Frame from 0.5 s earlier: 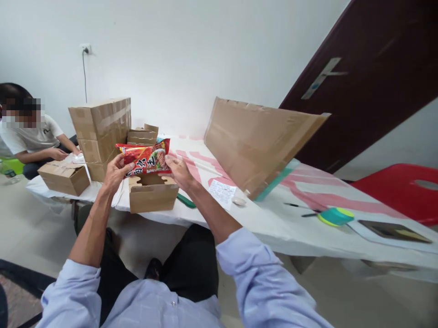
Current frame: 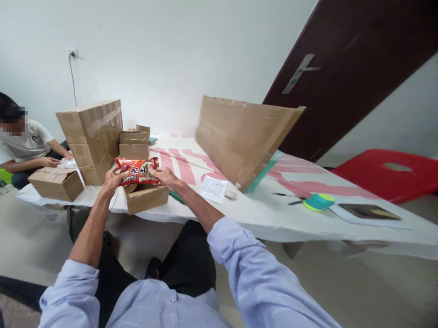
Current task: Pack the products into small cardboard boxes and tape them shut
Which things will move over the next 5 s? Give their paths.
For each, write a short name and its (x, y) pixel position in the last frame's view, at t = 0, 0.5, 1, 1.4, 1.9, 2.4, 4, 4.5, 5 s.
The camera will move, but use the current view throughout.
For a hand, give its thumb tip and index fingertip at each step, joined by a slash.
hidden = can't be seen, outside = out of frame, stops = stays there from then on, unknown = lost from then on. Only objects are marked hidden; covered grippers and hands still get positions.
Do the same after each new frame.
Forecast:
small cardboard box: (147, 196) (147, 196) (147, 187) (113, 194) (119, 199) (123, 191) (135, 165) (137, 160) (139, 156)
red snack packet: (138, 170) (142, 138) (180, 150) (174, 172) (141, 165) (141, 165) hidden hidden hidden
left hand: (133, 173)/(126, 167) (135, 149)/(124, 130) (136, 204)/(123, 171) (100, 210)/(88, 180) (98, 212)/(89, 186) (99, 197)/(96, 182) (142, 172)/(139, 177) unknown
right hand: (144, 168)/(149, 175) (158, 146)/(156, 141) (185, 155)/(188, 157) (177, 175)/(181, 176) (150, 164)/(153, 164) (159, 172)/(153, 174) (149, 189)/(150, 180) (150, 189)/(149, 182) (151, 191)/(151, 186)

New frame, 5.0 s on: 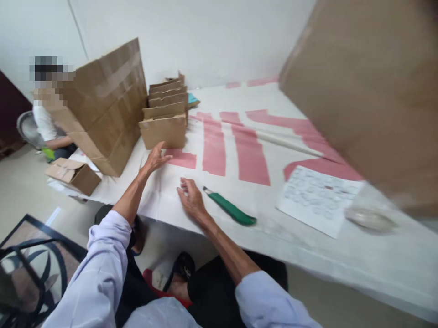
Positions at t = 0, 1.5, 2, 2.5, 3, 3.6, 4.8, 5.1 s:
small taped cardboard box: (73, 176) (80, 179) (121, 187) (153, 190) (162, 197) (173, 195) (168, 198) (169, 197)
left hand: (171, 156)/(165, 145) (65, 176)/(58, 175) (103, 197)/(96, 189) unknown
right hand: (177, 189)/(176, 180) (174, 194)/(171, 186) (156, 193)/(157, 183) (177, 193)/(176, 182) (191, 206)/(188, 191) (207, 194)/(202, 186) (155, 215)/(154, 214) (158, 215)/(156, 213)

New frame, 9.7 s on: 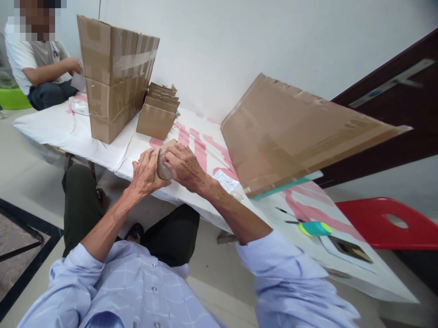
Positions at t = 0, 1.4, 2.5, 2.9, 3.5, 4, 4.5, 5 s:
small taped cardboard box: (165, 159) (165, 159) (153, 153) (153, 154) (148, 154) (148, 153) (146, 156) (143, 160)
left hand: (166, 181)/(161, 149) (166, 181)/(160, 148) (147, 169)/(141, 145) (151, 173)/(139, 146) (142, 172)/(132, 146) (141, 170)/(133, 146) (138, 172)/(128, 145) (129, 168)/(122, 139)
right hand: (164, 160)/(162, 164) (166, 159)/(166, 165) (238, 184)/(238, 187) (240, 188)/(236, 189) (235, 188)/(230, 187) (233, 188)/(231, 186) (233, 189)/(228, 188) (229, 185)/(225, 182)

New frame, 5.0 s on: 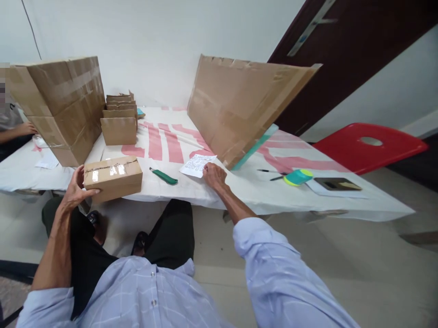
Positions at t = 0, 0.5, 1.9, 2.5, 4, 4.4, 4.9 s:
small taped cardboard box: (113, 179) (112, 176) (110, 177) (112, 180) (116, 187) (120, 186) (115, 186)
green utility knife: (164, 177) (164, 177) (164, 177) (162, 176) (111, 174) (125, 167) (161, 155)
left hand: (100, 192)/(87, 166) (99, 188)/(85, 167) (98, 187)/(88, 169) (97, 194)/(89, 175) (103, 204)/(95, 181) (105, 201)/(98, 180) (101, 203)/(93, 174)
right hand: (206, 171)/(203, 169) (209, 175)/(207, 169) (210, 173)/(208, 170) (170, 180)/(171, 176) (116, 173)/(122, 173) (130, 167)/(133, 165) (165, 160)/(164, 159)

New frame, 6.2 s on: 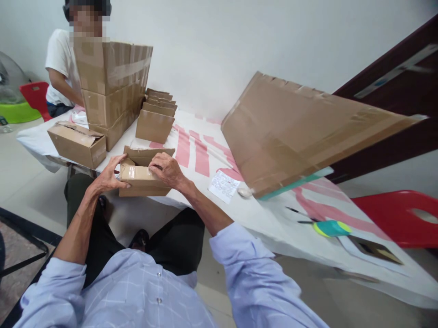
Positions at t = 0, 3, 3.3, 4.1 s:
small taped cardboard box: (145, 174) (149, 167) (151, 168) (157, 170)
left hand: (130, 186)/(128, 155) (133, 179)/(128, 151) (133, 182)/(129, 152) (141, 185)/(137, 154)
right hand: (150, 166)/(149, 172) (249, 191)/(246, 196) (246, 177)/(241, 182) (144, 164)/(139, 167)

